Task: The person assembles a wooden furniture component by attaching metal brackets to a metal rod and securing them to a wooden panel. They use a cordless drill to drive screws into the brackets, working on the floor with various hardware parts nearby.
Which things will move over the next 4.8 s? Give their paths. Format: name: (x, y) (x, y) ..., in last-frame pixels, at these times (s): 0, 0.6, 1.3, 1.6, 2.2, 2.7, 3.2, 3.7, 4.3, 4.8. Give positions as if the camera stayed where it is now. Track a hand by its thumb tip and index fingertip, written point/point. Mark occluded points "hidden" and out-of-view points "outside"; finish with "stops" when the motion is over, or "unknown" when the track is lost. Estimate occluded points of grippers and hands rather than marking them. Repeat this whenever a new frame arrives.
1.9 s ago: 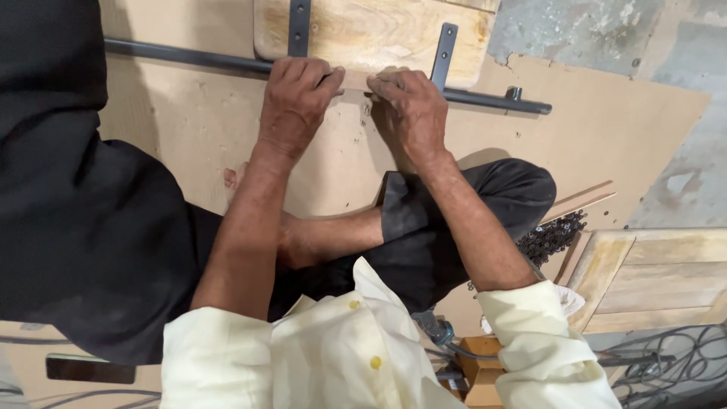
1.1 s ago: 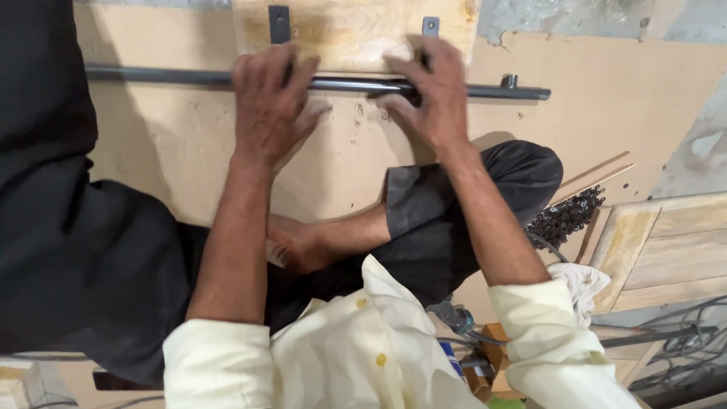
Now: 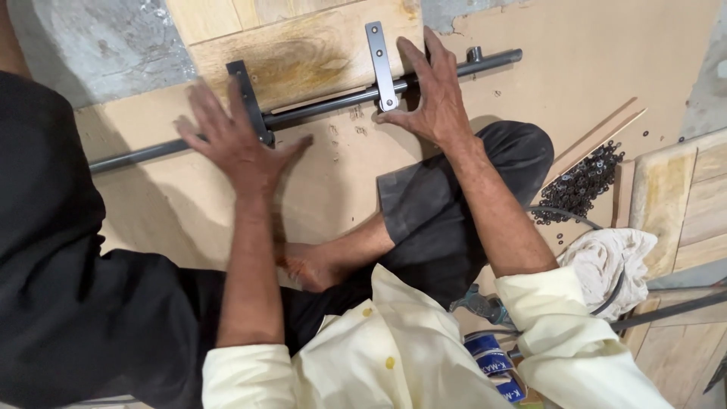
long thin wooden strip: (596, 141) (596, 141) (596, 141) (596, 141) (596, 141) (592, 153) (393, 0) outside outside outside
left hand: (317, 145)/(242, 78) (402, 127)/(367, 43) (390, 113)/(367, 39) (396, 116)/(368, 41) (400, 118)/(371, 45) (407, 111)/(367, 37) (405, 112)/(356, 31) (406, 92)/(352, 27) (402, 99)/(356, 24) (391, 97)/(353, 25)
right hand: (379, 123)/(401, 42) (385, 101)/(393, 50) (380, 99)/(389, 48) (380, 98)/(391, 49) (570, 159)/(588, 152) (563, 174)/(585, 176) (401, 65)/(421, 27) outside outside outside

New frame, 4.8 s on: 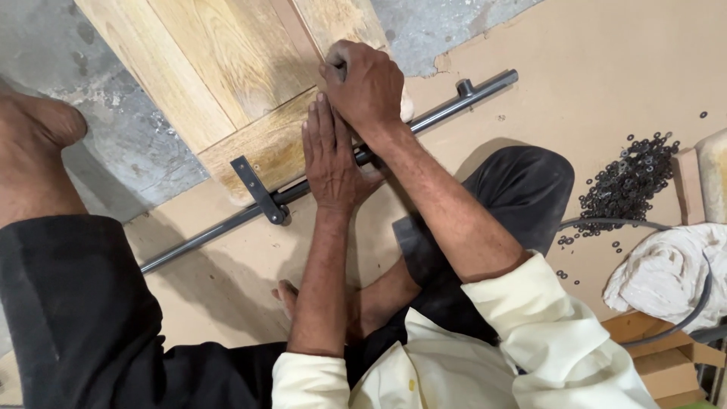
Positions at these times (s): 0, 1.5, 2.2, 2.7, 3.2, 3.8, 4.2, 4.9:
teal power drill: (540, 341) (540, 341) (540, 341) (540, 341) (534, 305) (547, 283) stops
long thin wooden strip: (300, 36) hidden hidden hidden (392, 101) stops
metal roller bracket: hidden (373, 122) (375, 121) (370, 115) (370, 117) (353, 127) (368, 115) (370, 116)
left hand: (389, 153)/(332, 104) (404, 156)/(339, 101) (401, 154)/(339, 102) (403, 156)/(345, 94) (398, 154)/(338, 93) (378, 157)/(328, 112) (395, 149)/(334, 96) (393, 154)/(339, 96)
right hand: (325, 64)/(335, 72) (371, 101)/(375, 87) (431, 97)/(437, 81) (552, 343)/(554, 297) (536, 329)/(553, 299) (681, 332)/(703, 323) (652, 342)/(679, 319) (652, 353)/(676, 335)

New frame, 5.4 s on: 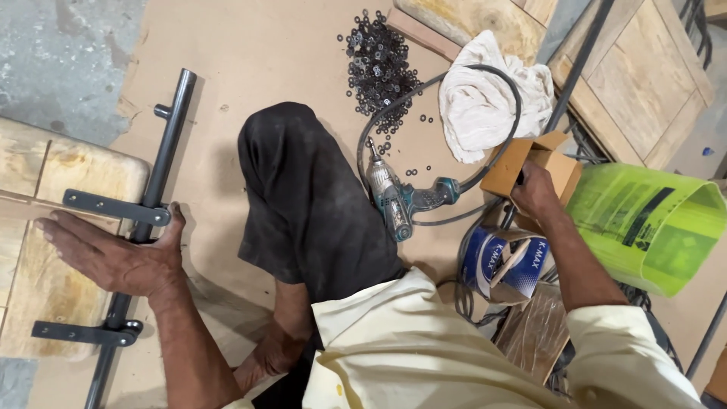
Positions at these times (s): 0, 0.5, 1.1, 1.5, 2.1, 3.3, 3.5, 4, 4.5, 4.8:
teal power drill: (400, 201) (400, 201) (400, 201) (400, 201) (398, 204) (408, 234) (408, 234) (414, 237) (433, 238) (451, 224)
handful of black screws: hidden (542, 176) (352, 105) (327, 101) (327, 101) (327, 101) (327, 101) (327, 101) (327, 101) hidden
metal roller bracket: (116, 207) (115, 204) (109, 210) (112, 212) (108, 212) (107, 210) (109, 209) (108, 206) (94, 221) (97, 229)
left hand: (177, 215)/(63, 217) (172, 208)/(54, 213) (170, 213)/(46, 221) (171, 216)/(49, 219) (177, 219)/(55, 221) (172, 214)/(56, 223) (173, 216)/(58, 221) (177, 213)/(57, 218) (168, 215)/(29, 231) (159, 222)/(20, 251)
right hand: (507, 184)/(512, 167) (538, 169)/(537, 163) (342, 107)/(339, 99) (359, 100)/(354, 97) (410, 177)/(411, 176) (372, 194)/(374, 186) (375, 193)/(375, 186) (418, 215)/(405, 204) (452, 242)/(435, 217) (442, 222)/(437, 197)

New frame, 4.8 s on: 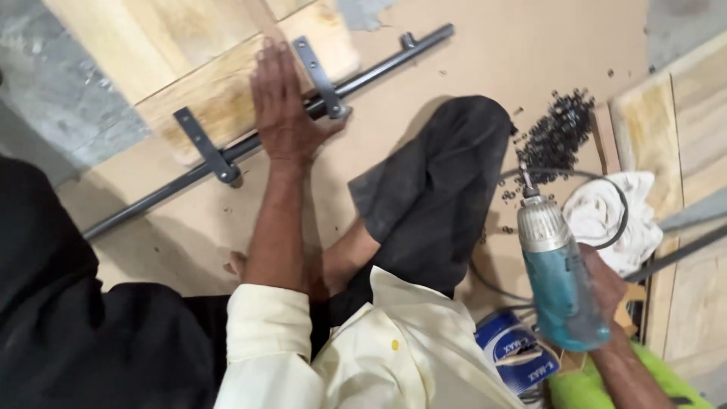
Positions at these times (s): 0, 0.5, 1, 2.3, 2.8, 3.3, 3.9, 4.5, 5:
teal power drill: (557, 275) (432, 140) (386, 93) (352, 67) (356, 63) (366, 67) (380, 72) (519, 248) (488, 246)
metal roller bracket: (318, 77) (325, 76) (330, 75) (338, 83) (337, 84) (339, 82) (335, 84) (328, 68) (327, 66)
left hand: (346, 108)/(278, 48) (356, 117)/(284, 53) (360, 124)/(289, 57) (355, 115)/(301, 65) (354, 111)/(302, 70) (350, 111)/(305, 73) (351, 117)/(298, 64) (353, 105)/(292, 36) (359, 109)/(291, 37)
right hand: (541, 270)/(551, 249) (437, 168)/(439, 131) (403, 129)/(408, 102) (373, 96)/(373, 56) (379, 87)/(388, 35) unknown

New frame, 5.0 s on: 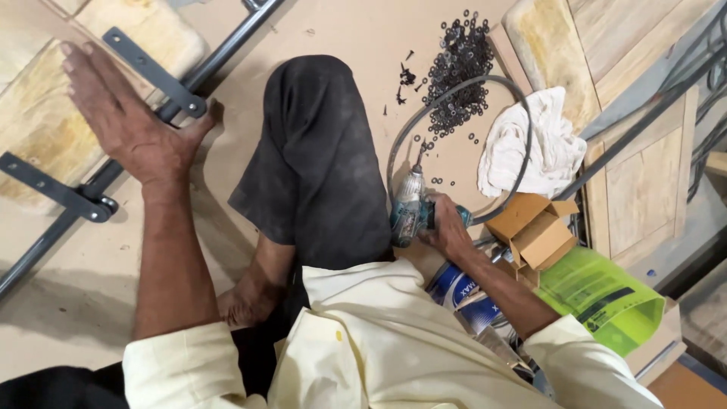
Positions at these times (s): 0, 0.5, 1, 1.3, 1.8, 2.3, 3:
teal power drill: (412, 209) (411, 214) (407, 230) stops
metal roller bracket: (154, 73) (155, 70) (159, 74) (159, 84) (173, 96) (157, 75) (160, 77)
left hand: (215, 109)/(91, 50) (216, 102)/(96, 51) (209, 110)/(85, 58) (212, 108)/(86, 60) (200, 105)/(87, 65) (209, 119)/(91, 59) (206, 117)/(79, 68)
right hand: (421, 233)/(426, 199) (423, 237)/(426, 200) (353, 94)/(356, 81) (141, 38)/(148, 31) (149, 35)/(158, 36) (392, 42)/(388, 37) (416, 69)/(416, 65)

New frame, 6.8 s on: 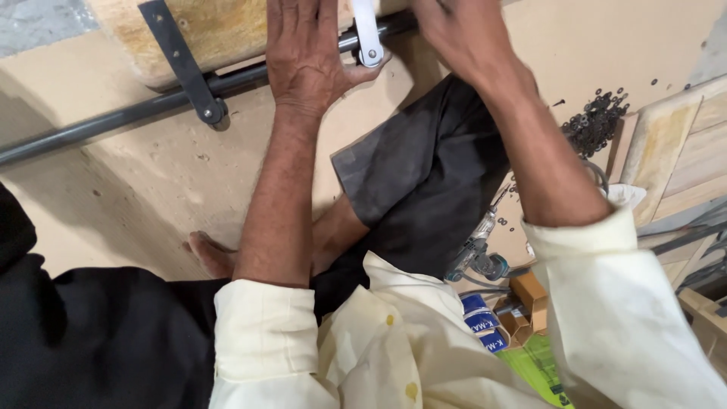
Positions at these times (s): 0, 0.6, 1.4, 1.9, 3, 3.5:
teal power drill: (477, 252) (469, 238) (624, 187) (487, 26) hidden (538, 205)
metal roller bracket: (366, 25) (372, 13) (370, 9) (376, 20) (375, 33) (369, 22)
left hand: (367, 67)/outside (381, 56)/outside (386, 65)/outside (383, 74)/outside (376, 63)/(344, 9) (381, 73)/outside
right hand: (437, 10)/(436, 7) (463, 268)/(480, 232) (579, 197)/(596, 161) (461, 77)/(476, 36) unknown

